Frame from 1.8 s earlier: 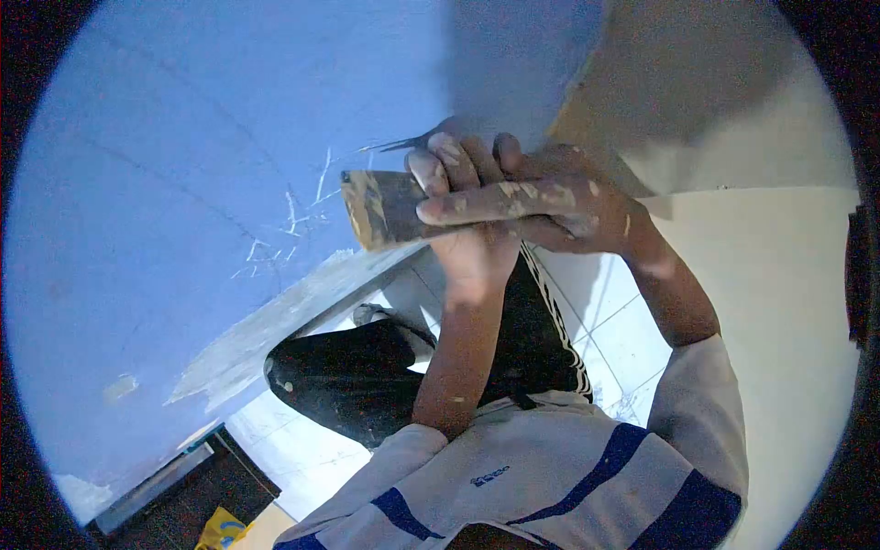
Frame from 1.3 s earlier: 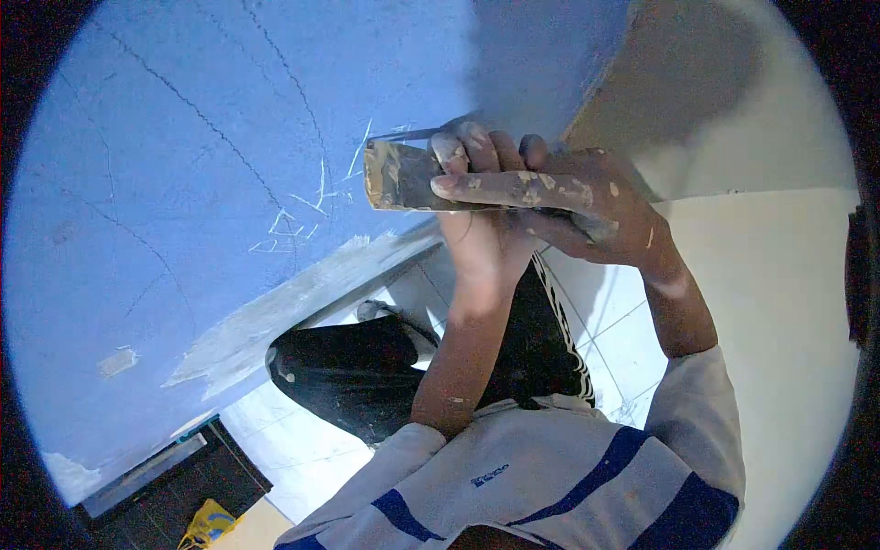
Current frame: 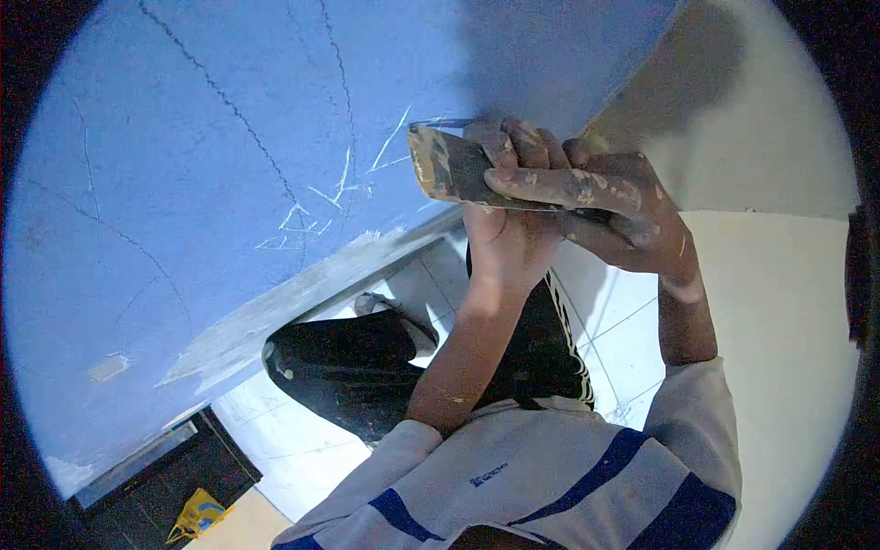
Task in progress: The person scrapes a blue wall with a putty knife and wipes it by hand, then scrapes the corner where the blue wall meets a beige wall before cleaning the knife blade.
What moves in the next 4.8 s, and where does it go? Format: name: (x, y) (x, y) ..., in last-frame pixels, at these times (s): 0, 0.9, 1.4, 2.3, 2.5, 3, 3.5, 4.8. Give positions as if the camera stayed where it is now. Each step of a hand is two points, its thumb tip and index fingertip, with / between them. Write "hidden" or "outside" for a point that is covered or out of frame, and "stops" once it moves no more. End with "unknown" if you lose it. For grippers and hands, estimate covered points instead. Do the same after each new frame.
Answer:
putty knife with black handle: (516, 188) (507, 188) (499, 188) (522, 183) (524, 180) (519, 177) (513, 180) (615, 232)
left hand: (475, 173)/(500, 147) (474, 156)/(484, 156) (465, 157)/(477, 157) (476, 177)/(501, 145) (477, 164)/(497, 139) (476, 164)/(492, 141) (452, 163)/(479, 140) (475, 305)/(430, 256)
right hand: (558, 226)/(555, 187) (546, 232)/(531, 189) (543, 238)/(526, 186) (564, 227)/(557, 181) (565, 219)/(559, 172) (562, 217)/(551, 169) (556, 224)/(538, 177) (588, 260)/(590, 215)

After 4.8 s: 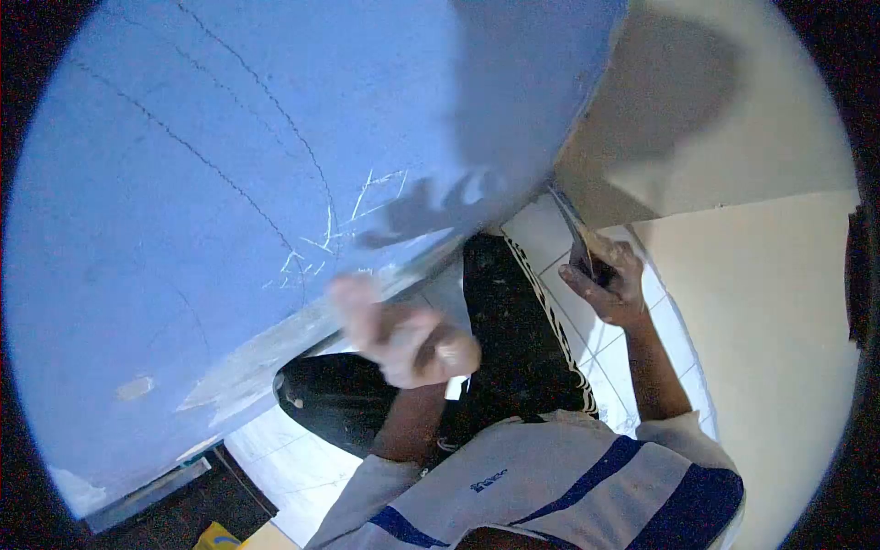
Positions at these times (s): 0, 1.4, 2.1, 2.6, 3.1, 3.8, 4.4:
putty knife with black handle: (584, 247) (467, 289) (448, 306) (430, 299) (422, 304) (431, 296) (444, 283)
left hand: (449, 324)/(410, 285) (431, 242)/(455, 235) (411, 245)/(441, 244) (409, 249)/(436, 244) (406, 259)/(434, 280) (410, 254)/(448, 262) (417, 247)/(452, 264)
right hand: (563, 277)/(559, 235) (460, 311)/(466, 254) (436, 311)/(459, 245) (415, 304)/(446, 245) (406, 303)/(436, 245) (417, 293)/(427, 237) (422, 273)/(438, 221)

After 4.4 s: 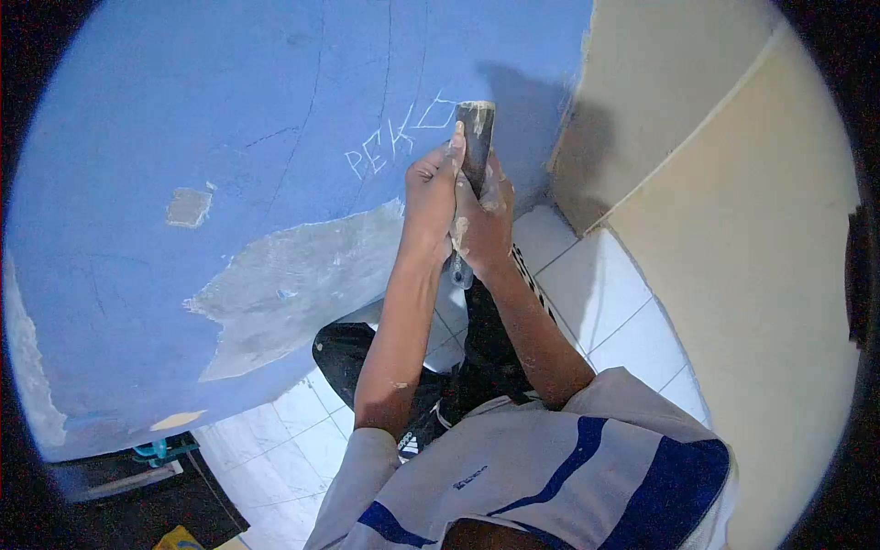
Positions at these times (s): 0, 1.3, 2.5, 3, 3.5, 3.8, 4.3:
putty knife with black handle: (472, 186) (563, 242) (540, 326) (477, 327) (436, 311) (481, 302) (493, 249)
left hand: (461, 139)/(481, 158) (472, 241)/(487, 198) (348, 181)/(327, 145) (311, 240)/(287, 230) (322, 281)/(319, 263) (345, 282)/(346, 265) (359, 263)/(356, 247)
right hand: (454, 185)/(466, 154) (551, 245)/(553, 226) (539, 348)/(531, 305) (487, 358)/(478, 312) (438, 339)/(446, 299) (481, 333)/(485, 302) (495, 276)/(507, 243)

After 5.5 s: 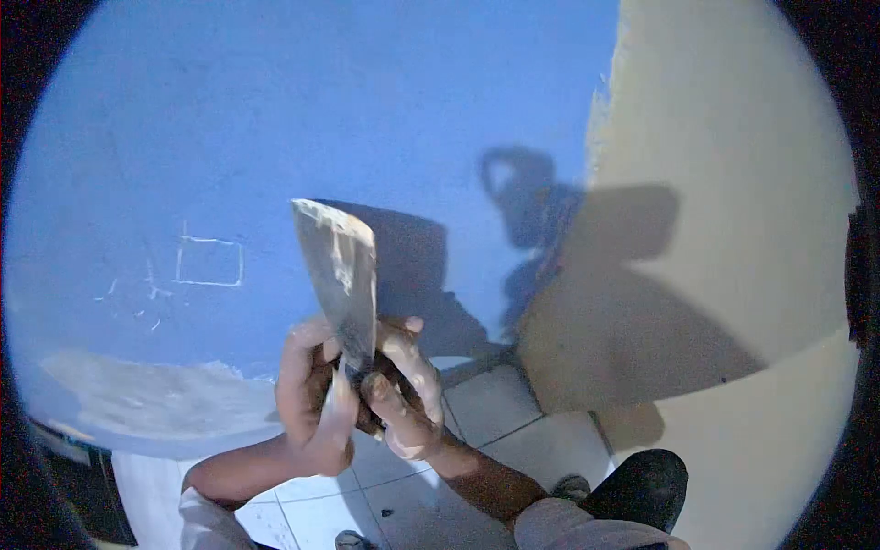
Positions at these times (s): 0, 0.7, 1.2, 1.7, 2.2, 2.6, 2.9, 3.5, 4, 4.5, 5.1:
putty knife with black handle: (352, 330) (327, 396) (334, 418) (323, 435) (330, 431) (331, 436) (327, 437) (307, 440) stops
left hand: (335, 383)/(363, 321) (274, 358)/(328, 344) (279, 368)/(331, 346) (276, 384)/(333, 384) (287, 367)/(338, 368) (287, 370)/(348, 372) (276, 365)/(334, 398) (255, 368)/(313, 388) (245, 359)/(307, 389) (243, 352)/(311, 379) (237, 332)/(302, 384)
right hand: (365, 375)/(350, 315) (330, 450)/(330, 367) (342, 450)/(332, 398) (364, 456)/(336, 479) (362, 456)/(329, 474) (366, 463)/(341, 480) (368, 459)/(343, 478) (333, 467)/(322, 484) (341, 453)/(324, 465) (344, 468)/(326, 473) (348, 466)/(317, 476)

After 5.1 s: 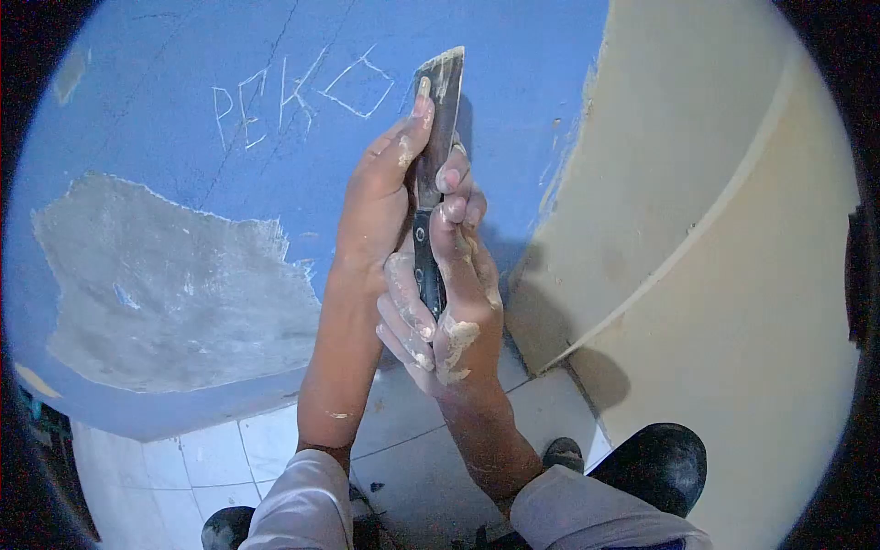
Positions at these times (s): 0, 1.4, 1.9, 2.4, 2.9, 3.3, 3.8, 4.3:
putty knife with black handle: (429, 190) (442, 154) (437, 173) (418, 220) (426, 209) (446, 165) (447, 153) (432, 201)
left hand: (420, 98)/(447, 141) (437, 57)/(460, 99) (418, 86)/(454, 123) (407, 137)/(435, 170) (411, 124)/(446, 161) (433, 77)/(467, 116) (434, 62)/(467, 103) (416, 119)/(447, 158)
right hand: (464, 212)/(428, 235) (473, 187)/(438, 198) (465, 203)/(431, 216) (438, 257)/(407, 263) (447, 238)/(420, 255) (477, 194)/(446, 209) (478, 181)/(448, 220) (455, 225)/(425, 235)

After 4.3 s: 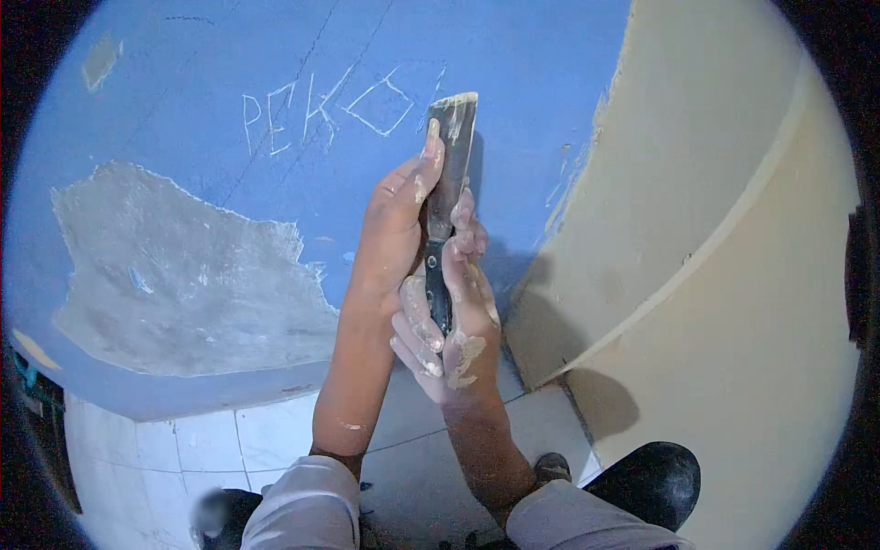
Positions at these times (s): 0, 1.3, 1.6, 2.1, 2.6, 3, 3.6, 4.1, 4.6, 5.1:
putty knife with black handle: (441, 220) (445, 231) (445, 225) (457, 200) (462, 188) (468, 187) (466, 185) (458, 209) (430, 256) (438, 226)
left hand: (432, 143)/(459, 181) (441, 163)/(453, 179) (442, 157)/(459, 177) (456, 118)/(488, 153) (458, 106)/(497, 130) (467, 102)/(502, 126) (465, 100)/(499, 131) (448, 127)/(477, 161) (424, 179)/(458, 202) (433, 167)/(466, 187)
right hand: (462, 243)/(433, 251) (470, 250)/(440, 265) (473, 248)/(445, 265) (477, 230)/(452, 243) (488, 224)/(464, 255) (496, 212)/(468, 249) (498, 209)/(461, 241) (483, 235)/(450, 255) (450, 278)/(427, 298) (454, 257)/(417, 234)

